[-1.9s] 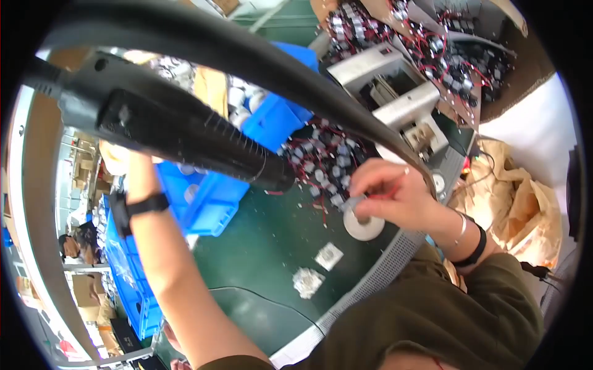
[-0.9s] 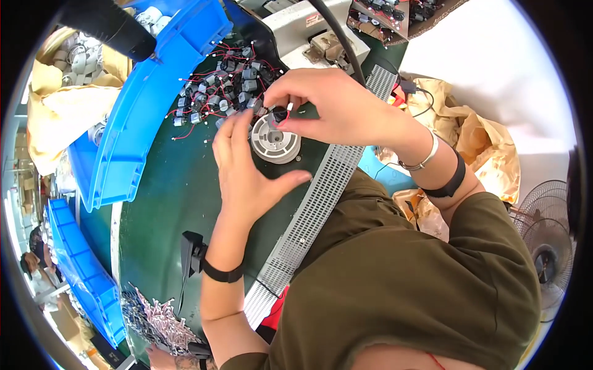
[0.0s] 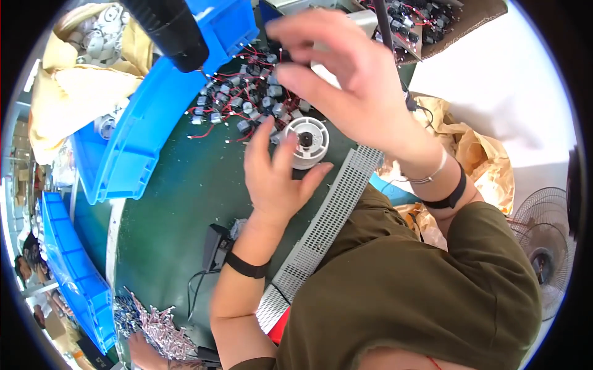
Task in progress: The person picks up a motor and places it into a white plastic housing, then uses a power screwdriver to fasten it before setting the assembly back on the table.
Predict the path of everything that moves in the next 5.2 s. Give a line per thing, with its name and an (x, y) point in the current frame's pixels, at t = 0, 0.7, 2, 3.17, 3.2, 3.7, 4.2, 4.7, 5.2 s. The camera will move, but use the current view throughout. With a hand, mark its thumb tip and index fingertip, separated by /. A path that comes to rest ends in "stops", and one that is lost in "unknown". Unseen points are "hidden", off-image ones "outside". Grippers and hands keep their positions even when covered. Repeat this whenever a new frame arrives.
black power screwdriver: (171, 30) (386, 23) (364, 70) (330, 94) (329, 94) (333, 70) (329, 50) (306, 23) hidden
white round plastic housing: (305, 140) (327, 128) (332, 129) (311, 134) (310, 134) (319, 146) (244, 185) (163, 233) hidden
small motor with red wire: (305, 139) (292, 141) (298, 141) (302, 140) (301, 140) (295, 142) hidden hidden hidden
small motor with red wire: hidden hidden hidden hidden hidden hidden hidden (206, 134) (274, 135)
left hand: (323, 163)/(292, 125) (301, 161)/(298, 139) (308, 161)/(301, 140) (313, 163)/(304, 141) (313, 162)/(304, 140) (303, 160)/(288, 136) (140, 211)/(126, 200) (218, 135)/(207, 129) (280, 151)/(267, 146)
right hand: (286, 78)/(272, 33) outside outside (291, 89)/(286, 39) (289, 92)/(284, 42) (298, 48)/(314, 26) (285, 32)/(303, 15) (274, 29)/outside (285, 139)/(261, 124)

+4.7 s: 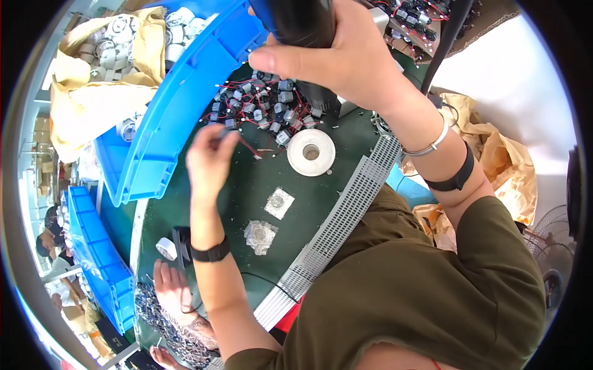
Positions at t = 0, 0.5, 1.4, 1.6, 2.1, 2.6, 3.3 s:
black power screwdriver: (301, 32) (83, 25) stops
white round plastic housing: hidden hidden hidden (129, 110) (316, 145) (308, 149) (306, 147)
small motor with red wire: (222, 136) (272, 152) (271, 170) (317, 129) (330, 108) (306, 130) (307, 146)
left hand: (233, 137)/(224, 131) (281, 166)/(265, 163) (73, 125)/(59, 118) (129, 105)/(119, 98) (333, 158)/(315, 125) (320, 168)/(290, 126) (328, 166)/(290, 126)
right hand: (252, 56)/(266, 14) (280, 159)/(260, 141) (281, 172)/(270, 149) (323, 142)/(315, 123) (340, 112)/(331, 90) (321, 138)/(306, 124) (317, 154)/(309, 140)

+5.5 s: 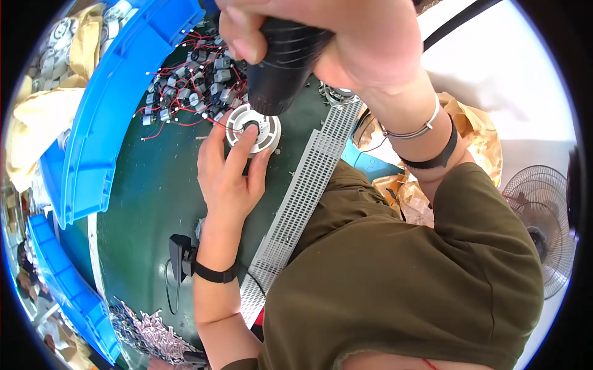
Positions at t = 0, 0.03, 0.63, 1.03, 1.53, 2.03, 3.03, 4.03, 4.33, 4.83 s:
black power screwdriver: (287, 51) (282, 54) (279, 59) (285, 58) (285, 44) (284, 20) (94, 15) stops
white round plastic housing: (253, 129) (253, 130) (252, 129) (253, 129) (255, 129) (172, 150) hidden (142, 271) stops
small motor with red wire: (252, 127) (251, 128) (251, 128) (252, 127) (254, 127) (171, 149) hidden (142, 271) stops
white round plastic housing: hidden hidden hidden hidden hidden hidden hidden hidden (81, 115) (252, 135)
small motor with red wire: hidden hidden hidden hidden hidden hidden hidden (215, 109) (257, 71) (261, 100)
right hand: outside outside (205, 27)/outside (209, 24)/outside (196, 80)/(192, 48) unknown

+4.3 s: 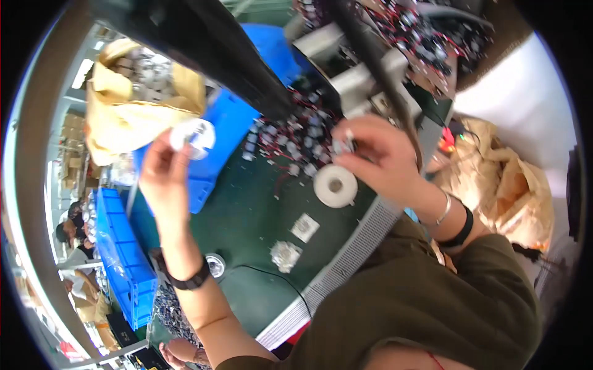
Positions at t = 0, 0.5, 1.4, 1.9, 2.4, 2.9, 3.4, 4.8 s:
black power screwdriver: (199, 42) (199, 42) (199, 42) (199, 42) (379, 51) (409, 58) (419, 72) (366, 125)
white round plastic housing: (193, 139) (333, 190) (343, 188) (336, 179) (331, 186) (332, 186) (335, 185) (325, 194)
small motor with red wire: (343, 145) (343, 165) (353, 176) (342, 170) (336, 180) (326, 186) (326, 186) (335, 180)
left hand: (187, 148)/(175, 133) (337, 215)/(321, 182) (365, 196)/(325, 160) (361, 192)/(347, 177) (348, 199)/(338, 182) (330, 204)/(327, 187) (331, 205)/(328, 187) (343, 201)/(335, 183)
right hand: (337, 163)/(332, 139) (350, 173)/(339, 150) (360, 181)/(357, 171) (278, 50)/(275, 7) (308, 20)/(306, 5) (386, 58)/(399, 37) (392, 75)/(399, 67) (308, 156)/(306, 131)

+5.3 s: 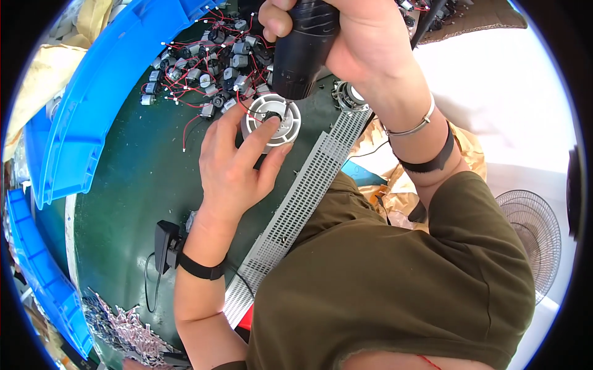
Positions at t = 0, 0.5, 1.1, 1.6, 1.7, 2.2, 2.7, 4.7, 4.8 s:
black power screwdriver: (304, 44) (312, 50) (294, 10) (408, 48) (390, 46) outside outside hidden hidden
white round plastic housing: (273, 119) (273, 120) (272, 122) (275, 117) (244, 117) (125, 221) (88, 273) stops
small motor with red wire: (272, 117) (272, 118) (273, 122) (274, 116) (245, 116) hidden hidden (89, 274) (89, 274)
small motor with red wire: hidden hidden hidden hidden hidden hidden (109, 121) (279, 106) (272, 103)
left hand: (280, 147)/(273, 122) (281, 147)/(274, 122) (277, 141)/(267, 120) (275, 141)/(265, 118) (249, 138)/(233, 113) (104, 190)/(89, 178) (115, 122)/(106, 114) (272, 143)/(248, 98) (268, 142)/(245, 94)
right hand: outside (254, 9)/outside (230, 51)/outside unknown

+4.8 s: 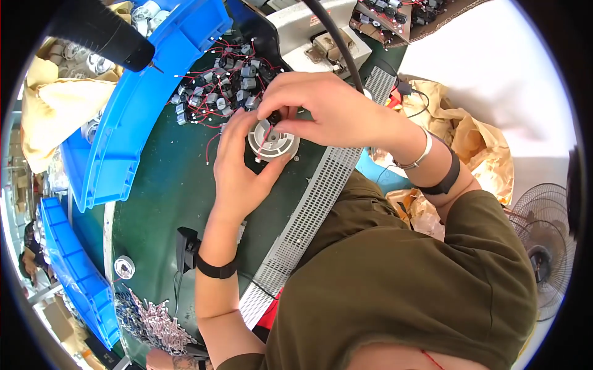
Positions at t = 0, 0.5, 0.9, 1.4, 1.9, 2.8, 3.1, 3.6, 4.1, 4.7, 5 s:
black power screwdriver: (107, 32) (107, 32) (108, 4) (368, 5) (360, 20) (346, 47) (284, 71) (281, 76) (289, 57) (321, 0) outside
white round plastic housing: (272, 138) (271, 133) (282, 133) (268, 137) (269, 139) (273, 136) (277, 135) (279, 134) (279, 133) (146, 233) hidden
small motor with red wire: (273, 118) (271, 134) (281, 133) (267, 137) (267, 140) (272, 136) (276, 133) (278, 133) (279, 132) (145, 235) hidden
left hand: (279, 151)/(252, 113) (283, 157)/(260, 105) (293, 154)/(280, 135) (278, 155)/(268, 136) (280, 157)/(267, 138) (284, 152)/(272, 136) (286, 153)/(275, 137) (288, 152)/(276, 137) (288, 152)/(276, 134) (147, 242)/(135, 218) (173, 108)/(162, 103)
right hand: (284, 131)/(265, 117) (288, 133)/(269, 130) unknown

